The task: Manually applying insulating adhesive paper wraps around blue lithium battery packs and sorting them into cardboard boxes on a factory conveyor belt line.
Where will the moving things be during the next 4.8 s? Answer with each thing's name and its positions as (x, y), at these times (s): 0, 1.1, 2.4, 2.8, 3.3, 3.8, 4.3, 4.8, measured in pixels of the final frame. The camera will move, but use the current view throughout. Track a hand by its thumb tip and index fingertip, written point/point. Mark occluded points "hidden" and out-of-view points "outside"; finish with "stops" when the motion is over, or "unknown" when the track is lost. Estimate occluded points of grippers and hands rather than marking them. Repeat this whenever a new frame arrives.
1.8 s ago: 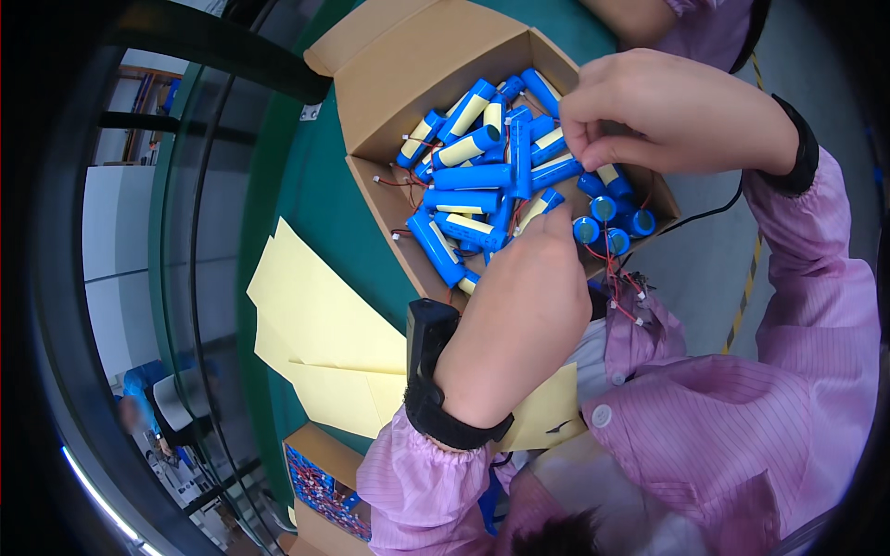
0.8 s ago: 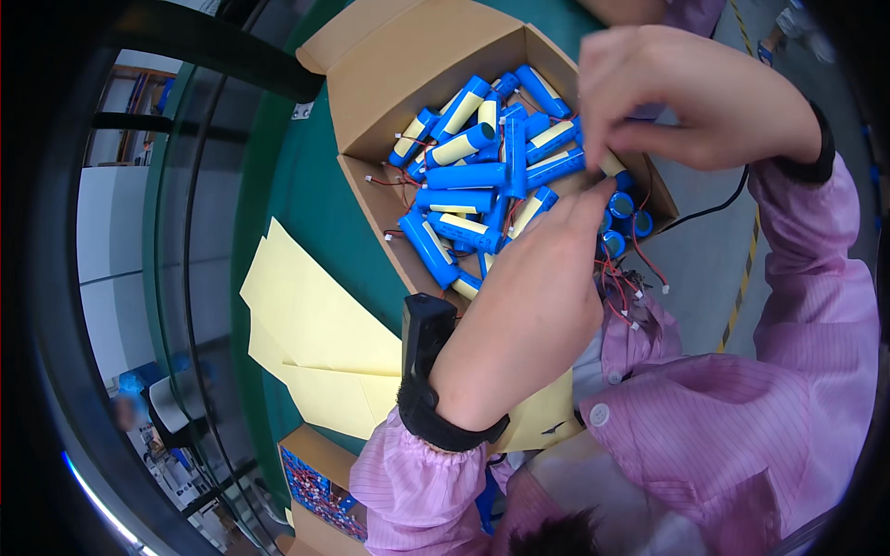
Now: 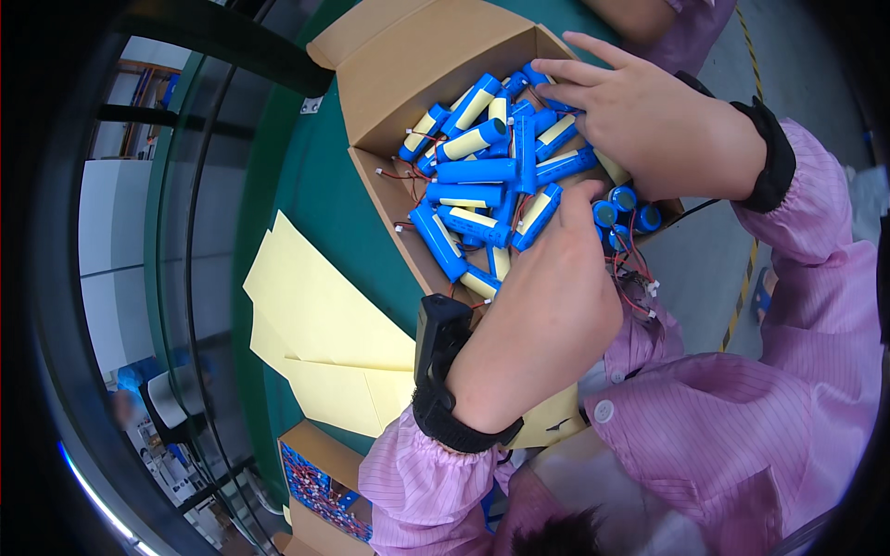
blue battery with yellow strip: (612, 168) (630, 175) (628, 195) (633, 201) (629, 205) (609, 257) hidden hidden
glossy yellow backing sheet: (389, 393) (389, 393) (389, 393) (389, 393) (389, 393) (389, 393) (379, 406) (376, 420)
left hand: (587, 264)/(593, 195) (603, 266)/(603, 175) (591, 274)/(581, 186) (598, 273)/(593, 204) (612, 273)/(584, 182) (403, 471)/(367, 441) (391, 440)/(372, 432) (378, 442)/(380, 439)
right hand: (633, 175)/(591, 134) (666, 176)/(620, 162) (658, 208)/(637, 180) (662, 205)/(627, 189) (656, 200)/(633, 188) (644, 494)/(597, 477) (411, 447)/(362, 422) (390, 457)/(369, 438)

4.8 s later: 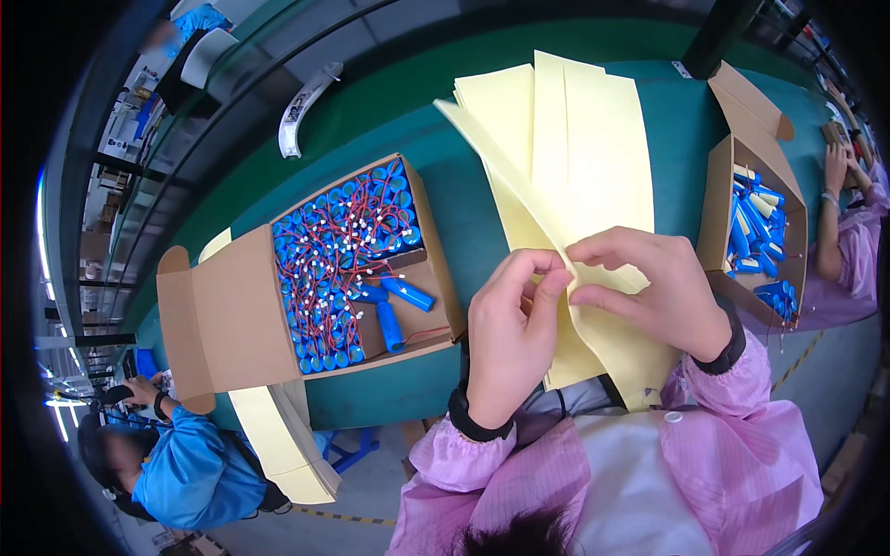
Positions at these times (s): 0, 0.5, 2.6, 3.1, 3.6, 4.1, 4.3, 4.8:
glossy yellow backing sheet: (563, 254) (571, 263) (578, 217) (567, 197) (577, 242) (546, 223) stops
yellow adhesive paper strip: hidden hidden hidden hidden (637, 177) (577, 214) (588, 208) (636, 180)
blue battery with wire lead: (407, 292) (407, 292) (407, 292) (407, 292) (407, 292) (407, 292) (414, 297) (384, 303)
left hand: (561, 270)/(552, 272) (573, 282)/(566, 283) (550, 272)/(528, 248) (544, 260)/(522, 236) (524, 299)/(481, 265) (379, 324)/(371, 309) (400, 284)/(388, 295) (393, 313)/(384, 326)
right hand: (579, 294)/(584, 258) (595, 285)/(598, 273) unknown

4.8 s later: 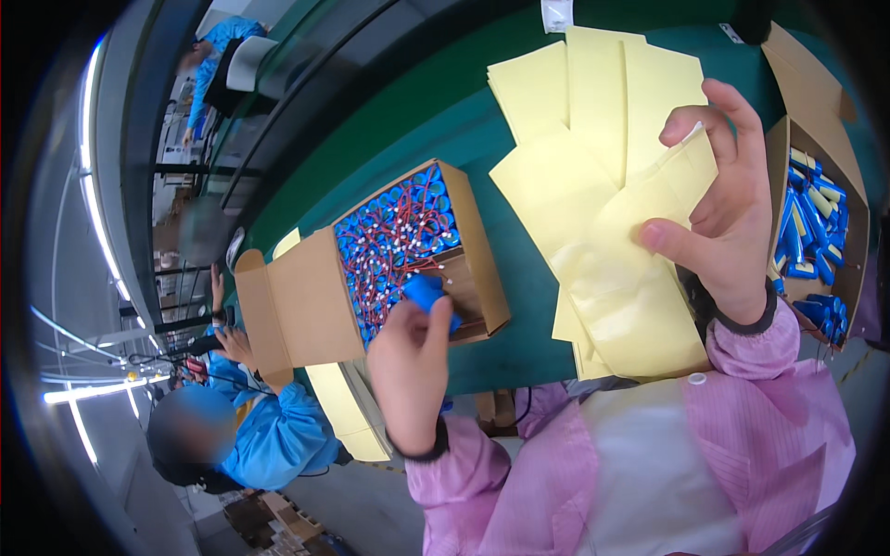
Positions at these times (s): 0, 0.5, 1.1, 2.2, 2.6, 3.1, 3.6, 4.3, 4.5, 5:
yellow adhesive paper strip: (654, 195) (650, 240) (645, 245) (719, 293) (784, 315) (840, 339) (802, 363) (704, 297) (700, 291) (664, 323)
blue battery with wire lead: (430, 299) (553, 288) (557, 287) (557, 219) (810, 230) (824, 286) (825, 288) hidden hidden hidden
blue battery with wire lead: (440, 313) (440, 313) (440, 313) hidden hidden hidden hidden (435, 300) (443, 292) (517, 357)
left hand: (438, 307)/(434, 315) (569, 312)/(548, 255) (577, 320)/(552, 257) (507, 207)/(546, 196) (804, 243)/(797, 201) (815, 299)/(824, 280) (815, 264)/(817, 253) (457, 296)/(432, 306) (459, 310)/(435, 311) (525, 384)/(508, 334)
right hand: (648, 226)/(690, 76) (644, 266)/(734, 117) (634, 263)/(707, 113) (704, 374)/(750, 403) (733, 511)/(777, 511) unknown

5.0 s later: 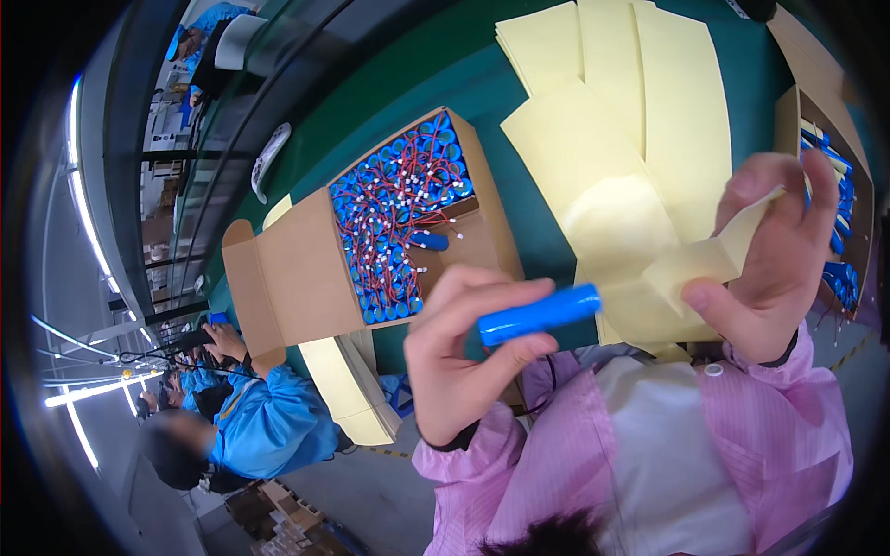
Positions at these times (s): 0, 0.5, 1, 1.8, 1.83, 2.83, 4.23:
yellow adhesive paper strip: (712, 257) (682, 275) (676, 276) (687, 253) (688, 252) hidden (754, 304)
blue battery with wire lead: (540, 314) (607, 331) (609, 307) (585, 246) (585, 245) (823, 151) hidden
left hand: (551, 342)/(532, 284) (608, 355)/(591, 266) (619, 341)/(608, 251) (625, 277)/(532, 184) (627, 274)/(529, 182) (830, 144)/(810, 93) (420, 252)/(396, 244)
right hand: (690, 307)/(801, 134) (671, 329)/(743, 105) (653, 333)/(752, 121) (647, 274)/(776, 211) (649, 273)/(780, 211) unknown

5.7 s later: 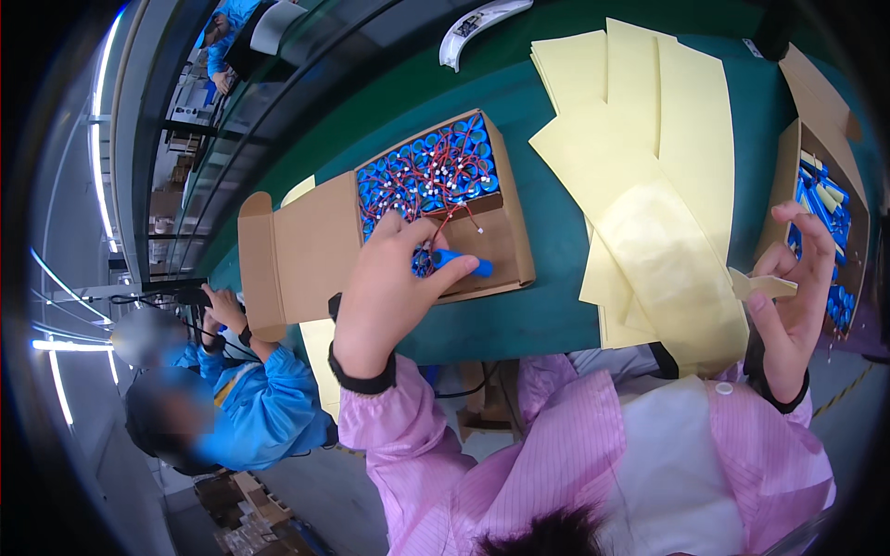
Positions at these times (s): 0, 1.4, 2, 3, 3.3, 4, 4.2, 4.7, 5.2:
yellow adhesive paper strip: (759, 285) (699, 268) (685, 264) (706, 274) (695, 263) (699, 262) (694, 261) (710, 269) hidden
blue battery with wire lead: (463, 263) (633, 267) (638, 261) (635, 257) (649, 260) (649, 268) (648, 267) (625, 248) (777, 188)
left hand: (465, 265)/(434, 251) (612, 233)/(613, 179) (624, 241)/(604, 172) (625, 232)/(606, 176) (637, 236)/(616, 178) (631, 240)/(614, 182) (632, 239)/(613, 181) (675, 261)/(657, 204) (838, 200)/(812, 144)
right hand: (755, 294)/(797, 207) (692, 301)/(723, 169) (681, 290)/(706, 173) (702, 300)/(739, 208) (689, 287)/(731, 202) (700, 282)/(731, 202) (692, 283)/(725, 200) (684, 276)/(730, 234) unknown

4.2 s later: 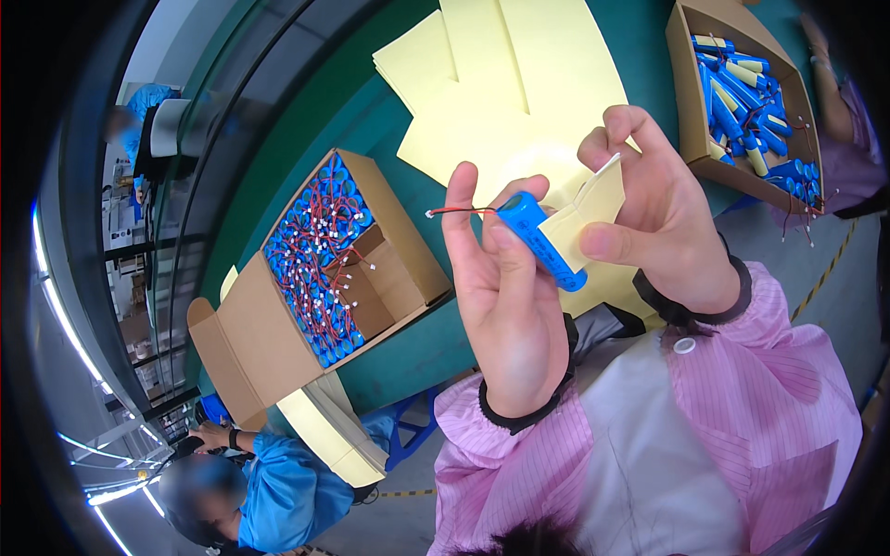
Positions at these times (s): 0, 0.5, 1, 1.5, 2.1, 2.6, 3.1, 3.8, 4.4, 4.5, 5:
yellow adhesive paper strip: (584, 218) (610, 218) hidden (878, 259) (692, 236) (586, 248) (624, 216) (642, 205) (545, 114) (552, 124) (590, 105)
blue battery with wire lead: (541, 242) (521, 226) (727, 77) (799, 152) hidden hidden hidden hidden hidden hidden hidden
bunch of blue wired batteries: hidden hidden hidden hidden hidden hidden (351, 209) (330, 220) (538, 187) (561, 189) (527, 167)
left hand: (497, 226)/(464, 168) (565, 225)/(528, 168) (747, 60)/(687, 10) (802, 164)/(798, 147) (334, 272)/(332, 239) (361, 287)/(318, 258) (366, 212)/(348, 202) (276, 226)/(287, 239) (423, 168)/(468, 175) (473, 161)/(509, 183) (482, 159)/(456, 137)
right hand: (585, 248)/(602, 129) (584, 237)/(613, 170) unknown

